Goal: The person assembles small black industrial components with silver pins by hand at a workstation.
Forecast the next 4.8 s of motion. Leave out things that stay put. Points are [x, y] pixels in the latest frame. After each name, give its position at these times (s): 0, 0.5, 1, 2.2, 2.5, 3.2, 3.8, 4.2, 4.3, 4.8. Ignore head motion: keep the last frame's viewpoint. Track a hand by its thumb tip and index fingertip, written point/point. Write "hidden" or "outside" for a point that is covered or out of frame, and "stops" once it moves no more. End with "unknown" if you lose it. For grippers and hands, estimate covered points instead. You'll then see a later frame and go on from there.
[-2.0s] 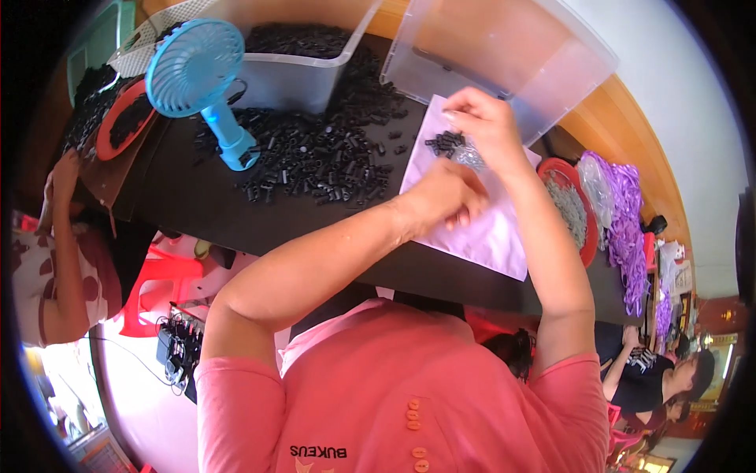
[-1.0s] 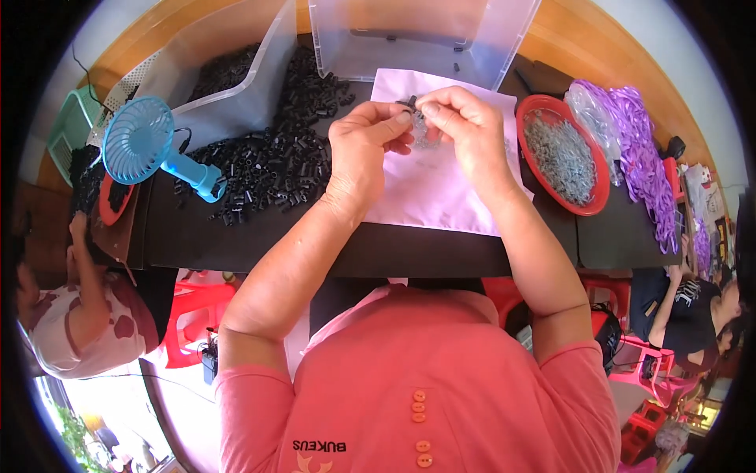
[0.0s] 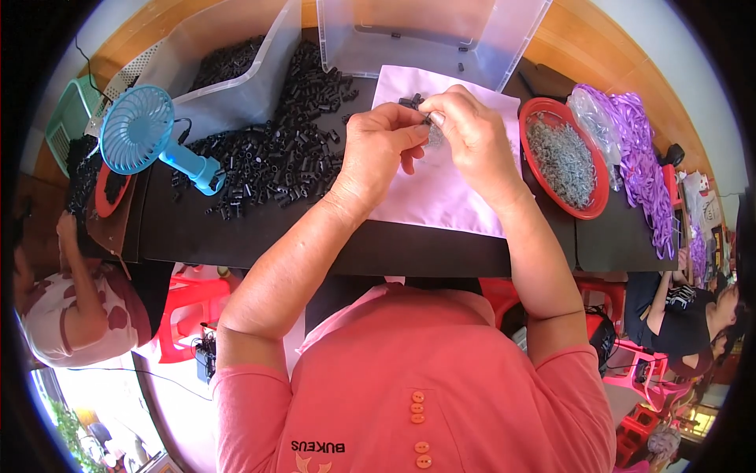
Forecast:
small black plastic plunger: hidden hidden hidden hidden hidden [408, 121] [422, 128] [427, 135] [427, 135] [415, 146]
left hand: [425, 129]/[424, 127] [422, 126]/[420, 128] [418, 122]/[421, 126] [242, 15]/[238, 12] [391, 121]/[388, 113] [402, 128]/[400, 123] [419, 138]/[417, 128] [422, 142]/[423, 130] [423, 143]/[423, 131] [415, 150]/[411, 138]
right hand: [439, 121]/[431, 110] [435, 123]/[428, 109] [421, 134]/[427, 116] [464, 88]/[464, 76] [443, 103]/[443, 102] [428, 151]/[430, 145] [436, 130]/[438, 133] stops

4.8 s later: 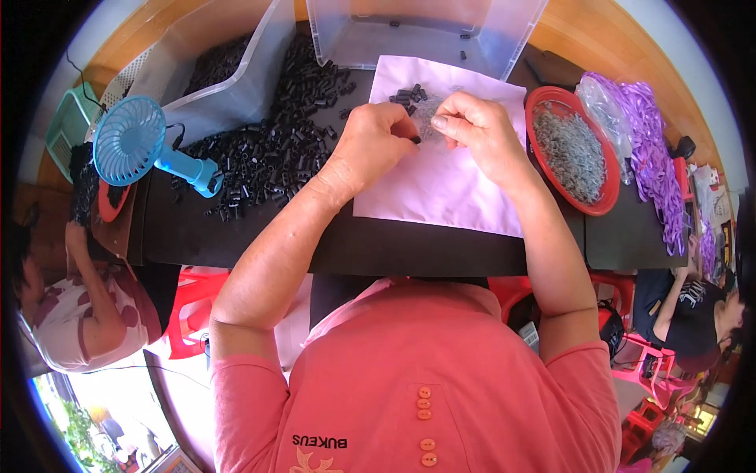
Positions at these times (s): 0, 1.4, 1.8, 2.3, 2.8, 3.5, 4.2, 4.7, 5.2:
small black plastic plunger: [416, 140] hidden [423, 149] [428, 122] hidden hidden hidden hidden hidden
left hand: [416, 143]/[412, 131] [415, 146]/[415, 136] [421, 153]/[420, 140] [422, 128]/[425, 122] [428, 136]/[426, 128] [450, 144]/[450, 139] [477, 212]/[477, 205] [468, 190]/[466, 186] [465, 193]/[462, 187]

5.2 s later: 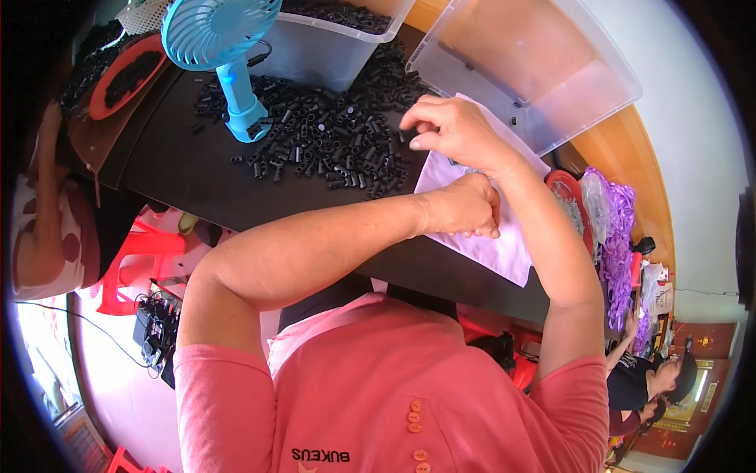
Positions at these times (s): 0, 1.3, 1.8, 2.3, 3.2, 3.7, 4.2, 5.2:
small black plastic barrel: hidden hidden hidden hidden hidden [507, 178] [494, 185] [494, 182]
left hand: [494, 238]/[490, 232] [493, 241]/[489, 232] [492, 241]/[490, 231] [491, 241]/[494, 227] [492, 242]/[490, 230] [492, 196]/[489, 193] [485, 194]/[481, 191] [483, 179]/[481, 174]
right hand: [420, 139]/[416, 126] [417, 128]/[410, 120] [418, 148]/[414, 135] [406, 165]/[398, 152] [418, 147]/[417, 138] [510, 178]/[507, 172] [511, 186]/[505, 178] [496, 184]/[494, 177]

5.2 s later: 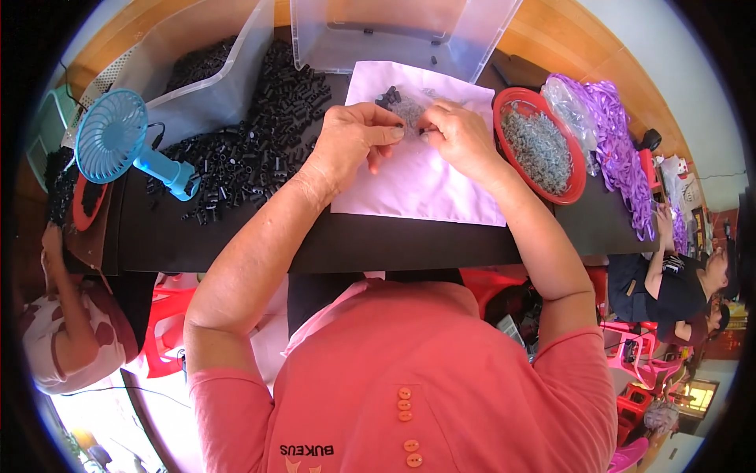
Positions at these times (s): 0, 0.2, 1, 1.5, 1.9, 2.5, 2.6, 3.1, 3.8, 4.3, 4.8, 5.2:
small black plastic barrel: [422, 131] [419, 129] [404, 118] [405, 123] [400, 124] [411, 129] [416, 130] hidden hidden hidden hidden hidden
small silver spring pin: hidden hidden hidden hidden hidden hidden hidden hidden hidden hidden [400, 117] [397, 134]
left hand: [401, 134]/[401, 130] [402, 136]/[403, 131] [402, 130]/[402, 129] [403, 133]/[402, 130] [398, 132]/[396, 131] [400, 117]/[404, 127] [397, 110]/[403, 125] [356, 81]/[357, 81] [377, 104]/[366, 96] [381, 99]/[376, 100] [384, 128]/[384, 127] [383, 135]/[386, 134]
right hand: [432, 132]/[428, 126] [430, 128]/[427, 122] [410, 114]/[405, 115] [408, 117]/[413, 117] [407, 122]/[410, 119] [405, 139]/[417, 123] [409, 140]/[423, 126] [409, 127]/[427, 96] [401, 145]/[395, 139] [392, 149]/[383, 145] [407, 119]/[411, 116] [405, 133]/[407, 128]

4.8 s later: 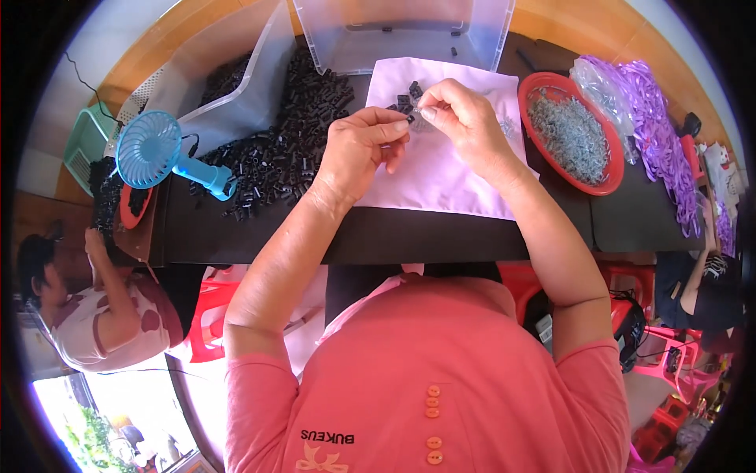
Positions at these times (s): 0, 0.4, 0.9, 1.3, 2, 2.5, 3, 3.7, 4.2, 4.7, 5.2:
small black plastic plunger: [410, 118] [413, 128] [411, 127] [411, 127] [415, 136] [428, 138] [436, 147] [448, 159] hidden hidden hidden
small silver spring pin: [418, 111] [416, 128] [416, 127] [416, 128] [424, 133] [430, 137] hidden hidden hidden hidden hidden
left hand: [403, 124]/[404, 123] [404, 130]/[408, 128] [406, 132]/[408, 129] [408, 135]/[408, 127] [414, 140]/[417, 136] [425, 149]/[424, 141] [422, 144]/[423, 136] [444, 168]/[445, 160] [448, 172]/[448, 164] stops
right hand: [425, 113]/[429, 109] [424, 126]/[425, 121] [426, 127]/[430, 122] [429, 128]/[428, 120] [431, 131]/[419, 127] [443, 135]/[418, 121] [428, 128]/[422, 112] [364, 119]/[354, 115] [361, 142]/[354, 130] [358, 115]/[343, 111] [358, 91]/[348, 89]

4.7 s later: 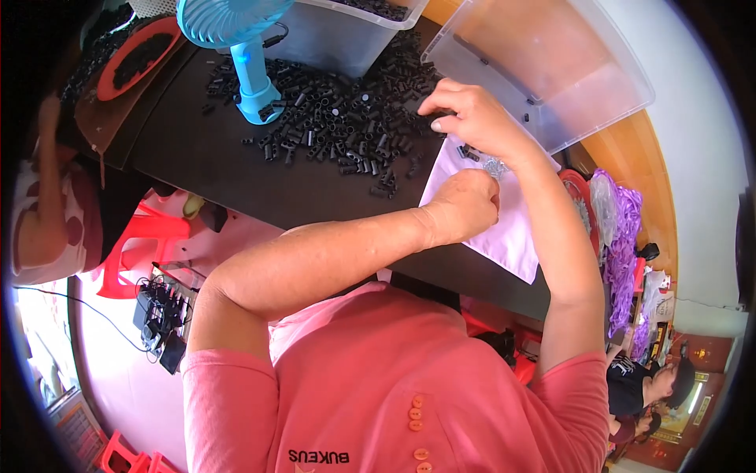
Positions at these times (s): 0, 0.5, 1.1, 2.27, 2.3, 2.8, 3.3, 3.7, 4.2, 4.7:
small black plastic barrel: hidden hidden hidden [488, 109] [494, 120] [499, 168] [496, 171] [489, 171] stops
left hand: [490, 216]/[490, 212] [491, 219]/[489, 210] [491, 220]/[489, 211] [495, 194]/[495, 187] [494, 188]/[495, 182] [492, 179]/[492, 175] [492, 178]/[490, 175] [484, 178]/[483, 174] [486, 175]/[485, 172] [480, 181]/[480, 174]
right hand: [440, 122]/[427, 108] [449, 100]/[440, 92] [440, 102]/[427, 90] [489, 106]/[480, 104] [499, 117]/[489, 115] [507, 165]/[498, 162] [505, 168]/[505, 168] [502, 173]/[502, 174] stops

